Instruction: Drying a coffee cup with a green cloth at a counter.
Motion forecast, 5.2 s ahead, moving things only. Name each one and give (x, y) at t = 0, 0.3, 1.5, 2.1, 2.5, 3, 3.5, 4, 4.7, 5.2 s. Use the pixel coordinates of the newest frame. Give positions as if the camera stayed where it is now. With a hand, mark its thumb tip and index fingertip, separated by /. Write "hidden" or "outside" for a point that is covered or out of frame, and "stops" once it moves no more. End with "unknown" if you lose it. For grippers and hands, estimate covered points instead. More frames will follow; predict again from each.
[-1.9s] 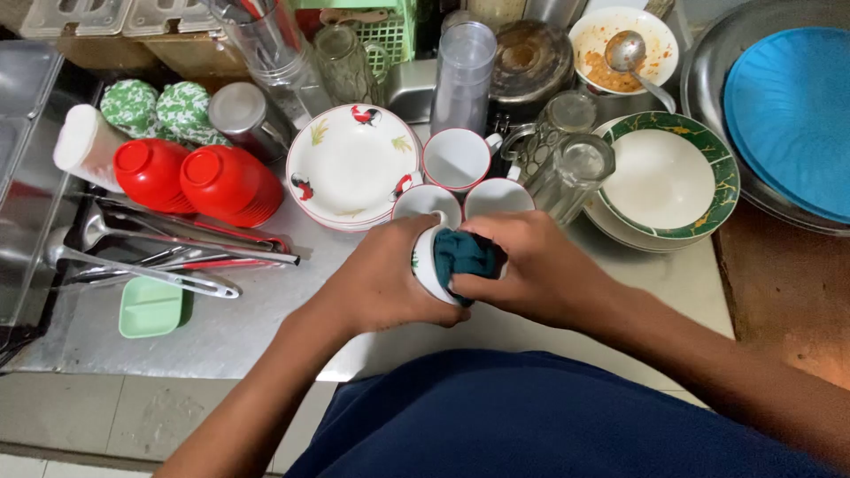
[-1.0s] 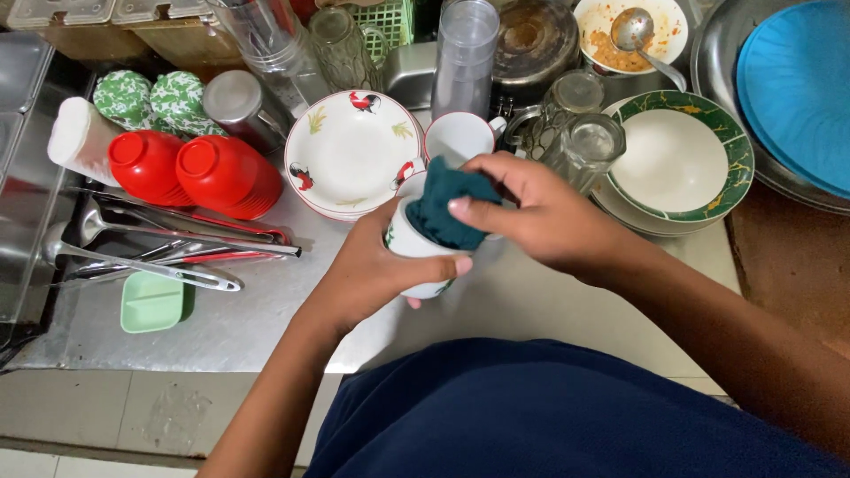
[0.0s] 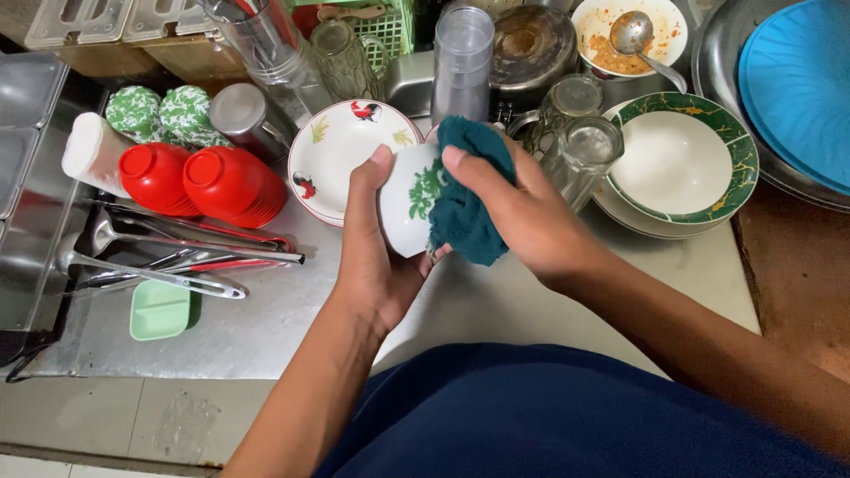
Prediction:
white coffee cup with green floral pattern: (414, 202) (389, 205) (434, 208) (407, 185) (416, 184) (414, 177) (414, 176) (410, 174) (423, 204) (405, 197)
dark green cloth: (470, 193) (431, 205) (504, 170) (491, 212) (491, 208) (494, 229) (530, 227) (512, 202) (511, 216) (519, 268)
left hand: (376, 149)/(429, 148) (363, 152)/(418, 156) (454, 154)/(461, 159) (367, 129)/(418, 130) (398, 136)/(434, 143) (396, 116)/(436, 138) (420, 119)/(430, 131) (424, 121)/(435, 135) (436, 144)/(456, 177) (433, 162)/(421, 164)
right hand: (455, 155)/(438, 145) (411, 190)/(426, 141) (468, 123)/(476, 113) (487, 121)/(452, 142) (483, 112)/(452, 124) (489, 130)/(453, 153) (496, 148)/(463, 153) (470, 166)/(484, 159) (471, 184)/(493, 172) (467, 191)/(452, 212)

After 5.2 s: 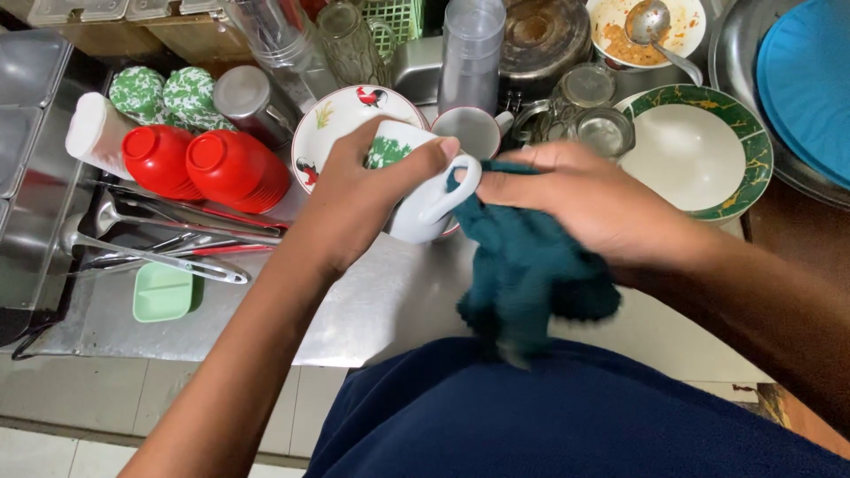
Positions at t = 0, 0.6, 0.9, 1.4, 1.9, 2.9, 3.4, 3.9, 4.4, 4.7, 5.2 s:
white coffee cup with green floral pattern: (417, 186) (430, 188) (434, 199) (420, 174) (407, 150) (411, 146) (413, 145) (397, 177) (389, 174) (449, 177) (452, 182)
dark green cloth: (531, 263) (553, 275) (564, 293) (453, 168) (466, 165) (450, 158) (471, 162) (472, 157) (473, 165) (512, 207) (516, 237)
left hand: (448, 150)/(434, 153) (465, 154)/(452, 154) (478, 211)/(454, 162) (392, 141)/(446, 142) (380, 111)/(460, 128) (368, 141)/(430, 130) (372, 128)/(416, 118) (394, 142)/(438, 135) (395, 129)/(439, 123) (407, 88)/(441, 107) (393, 122)/(404, 164)
right hand: (481, 182)/(464, 203) (497, 187)/(481, 227) (487, 237)/(497, 262) (448, 190)/(461, 111) (455, 166)/(477, 96) (445, 172)/(472, 94) (490, 122)/(491, 83) (467, 158)/(493, 84) (469, 151)/(469, 91) (549, 97)/(476, 109) (519, 126)/(460, 146)

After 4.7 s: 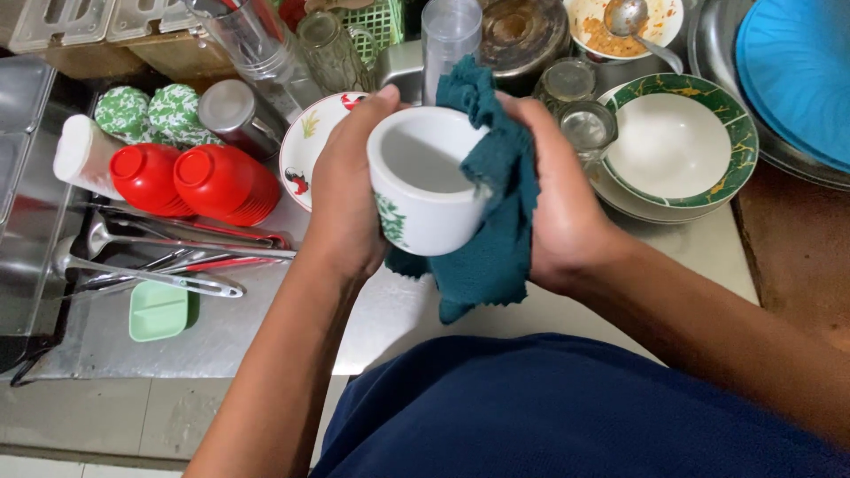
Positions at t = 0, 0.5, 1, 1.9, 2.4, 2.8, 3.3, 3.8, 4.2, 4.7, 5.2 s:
white coffee cup with green floral pattern: (426, 181) (431, 185) (450, 199) (443, 251) (412, 228) (444, 253) (431, 250) (408, 256) (437, 257) (403, 256) (410, 264)
dark green cloth: (491, 206) (498, 236) (513, 229) (461, 168) (448, 181) (460, 183) (457, 187) (472, 249) (490, 279) (468, 249) (465, 259)
left hand: (377, 94)/(415, 111) (367, 128)/(381, 170) (400, 124)/(400, 177) (403, 117)/(439, 187) (340, 139)/(376, 168) (386, 141)/(425, 190) (384, 134)/(405, 196) (379, 145)/(380, 214) (449, 139)/(437, 202) (376, 151)/(377, 222) (392, 154)/(395, 220)
right hand: (519, 94)/(449, 110) (493, 125)/(436, 148) (506, 140)/(451, 162) (437, 179)/(443, 131) (438, 189)/(426, 155) (440, 169)/(435, 146) (439, 199)/(453, 156) (470, 268)/(442, 232) (426, 239)/(426, 172) (490, 289)/(450, 201) (460, 259)/(441, 223)

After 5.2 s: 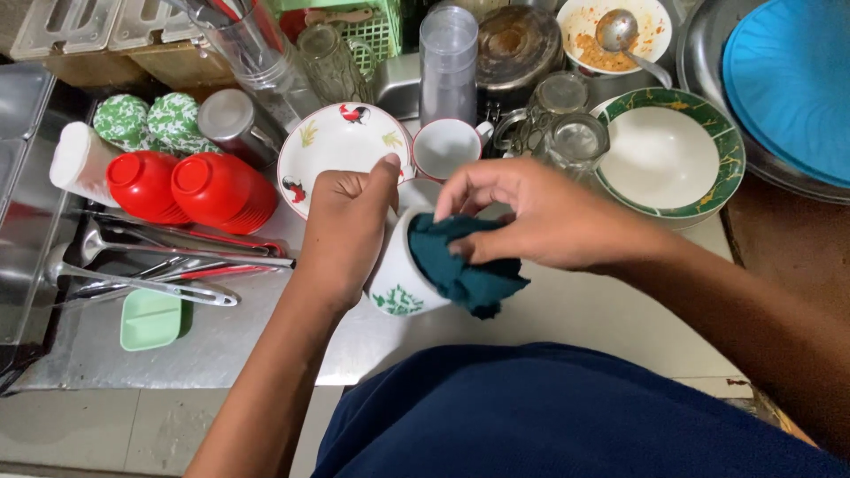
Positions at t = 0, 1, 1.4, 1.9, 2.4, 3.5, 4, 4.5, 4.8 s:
white coffee cup with green floral pattern: (408, 268) (372, 254) (383, 273) (396, 268) (382, 261) (395, 271) (396, 283) (413, 289) (392, 268)
dark green cloth: (462, 263) (447, 243) (440, 249) (435, 249) (417, 237) (451, 249) (437, 270) (467, 278) (438, 238)
left hand: (391, 160)/(394, 224) (340, 158)/(351, 216) (381, 158)/(392, 207) (388, 149)/(386, 213) (386, 175)/(388, 208) (388, 201)/(383, 231) (417, 212)/(389, 247) (445, 204)/(411, 235) (389, 191)/(375, 237)
right hand: (457, 263)/(439, 228) (462, 271)/(422, 216) (431, 270)/(404, 193) (423, 276)/(412, 222) (445, 270)/(412, 218) (454, 288)/(436, 239) (441, 303)/(437, 249) (451, 247)/(446, 275) (452, 260)/(442, 238)

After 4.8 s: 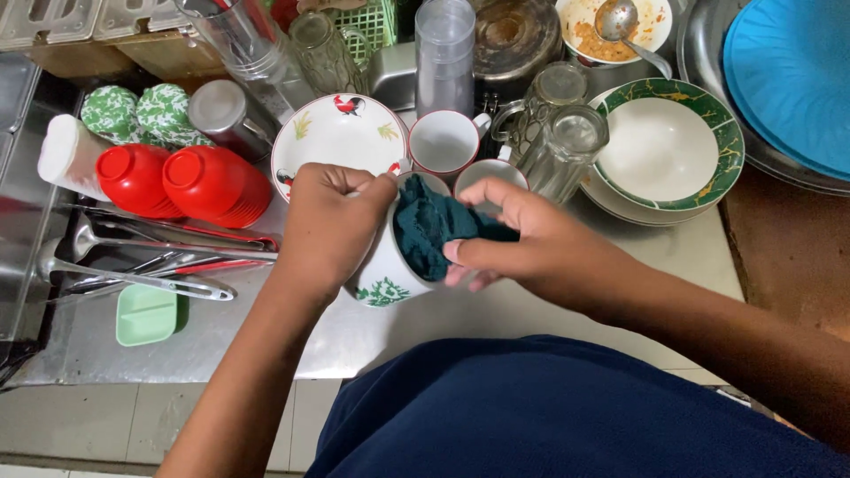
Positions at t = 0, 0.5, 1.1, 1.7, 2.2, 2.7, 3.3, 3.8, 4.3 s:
white coffee cup with green floral pattern: (390, 260) (384, 269) (381, 285) (387, 273) (395, 270) (405, 267) (369, 254) (398, 264) (391, 256)
dark green cloth: (438, 230) (428, 242) (431, 263) (445, 262) (444, 247) (453, 256) (417, 227) (450, 238) (442, 229)
left hand: (387, 182)/(373, 229) (399, 186)/(390, 230) (402, 190)/(388, 233) (410, 169)/(391, 221) (406, 194)/(403, 231) (419, 183)/(405, 216) (381, 167)/(372, 206) (419, 189)/(392, 229) (406, 177)/(384, 220)
right hand: (452, 252)/(442, 230) (439, 261)/(440, 218) (437, 306)/(426, 240) (415, 239)/(433, 270) (440, 283)/(422, 219) (439, 246)/(444, 263) (424, 267)/(403, 218) (443, 274)/(448, 212) (430, 263)/(441, 204)

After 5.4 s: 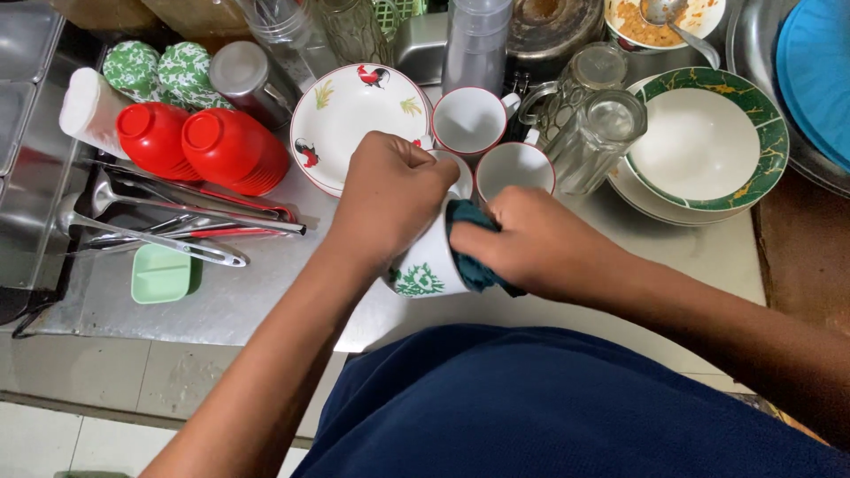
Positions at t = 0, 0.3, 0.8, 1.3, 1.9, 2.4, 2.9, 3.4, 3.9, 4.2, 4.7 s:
white coffee cup with green floral pattern: (429, 255) (446, 269) (401, 239) (406, 266) (422, 260) (401, 262) (405, 272) (395, 269) (398, 270) (407, 266) (421, 273)
dark green cloth: (475, 250) (503, 263) (453, 220) (455, 247) (466, 249) (450, 252) (450, 265) (438, 256) (448, 254) (454, 251) (463, 257)
left hand: (447, 168)/(427, 207) (471, 178)/(445, 206) (415, 158)/(404, 199) (442, 179)/(431, 218) (428, 172)/(410, 214) (433, 172)/(405, 223) (436, 194)/(409, 232) (401, 187)/(386, 233) (421, 186)/(394, 234) (421, 182)/(404, 225) (423, 192)/(414, 228)
right hand: (452, 238)/(490, 269) (455, 229)/(484, 260) (450, 248)/(446, 208) (464, 275)/(464, 266) (448, 217)/(466, 218) (459, 275)/(450, 217) (442, 283)/(458, 241) (438, 274)/(440, 229) (442, 281)/(445, 235) (448, 265)/(459, 259) (463, 244)/(452, 220)

